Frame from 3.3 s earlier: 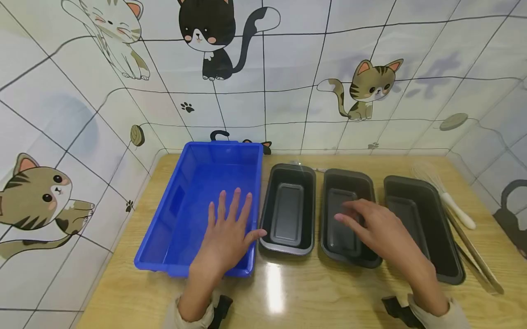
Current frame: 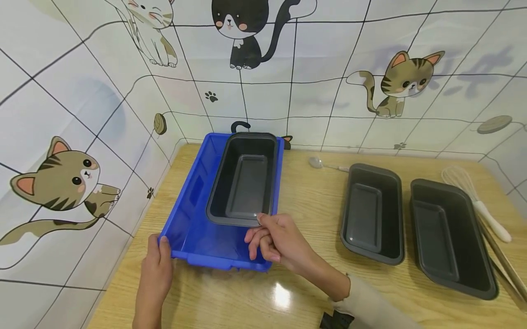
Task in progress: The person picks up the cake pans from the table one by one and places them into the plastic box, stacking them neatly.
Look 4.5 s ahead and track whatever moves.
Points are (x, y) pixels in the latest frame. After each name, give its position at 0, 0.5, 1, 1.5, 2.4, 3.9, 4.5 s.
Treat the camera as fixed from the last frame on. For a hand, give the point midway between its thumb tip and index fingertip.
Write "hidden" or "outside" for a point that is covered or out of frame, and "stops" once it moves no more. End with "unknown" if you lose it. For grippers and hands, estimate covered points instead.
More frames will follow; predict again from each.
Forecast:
dark gray loaf pan: (245, 179) (238, 178) (230, 180) (225, 180) (222, 183) (212, 189) (212, 189)
right hand: (254, 230) (246, 225) (239, 224) (233, 217) (228, 220) (373, 248) (406, 250)

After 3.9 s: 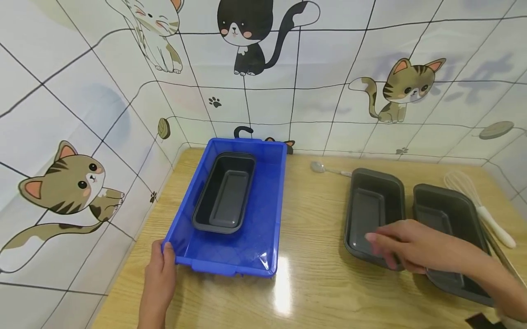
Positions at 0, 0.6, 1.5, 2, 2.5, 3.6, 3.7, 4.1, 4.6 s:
dark gray loaf pan: (375, 217) (375, 217) (371, 217) (369, 217) (349, 211) (288, 186) (283, 184) (266, 186) (242, 190)
right hand: (377, 252) (410, 255) unknown

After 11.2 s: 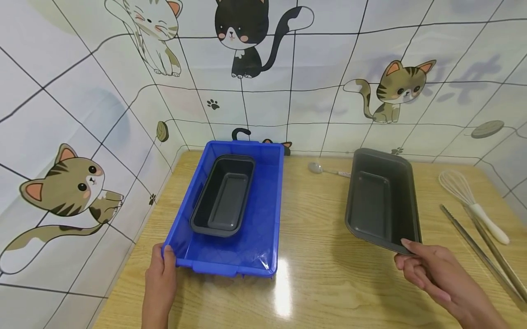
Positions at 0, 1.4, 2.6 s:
dark gray loaf pan: (383, 200) (278, 181) (225, 187)
right hand: (408, 257) (298, 231) (236, 228)

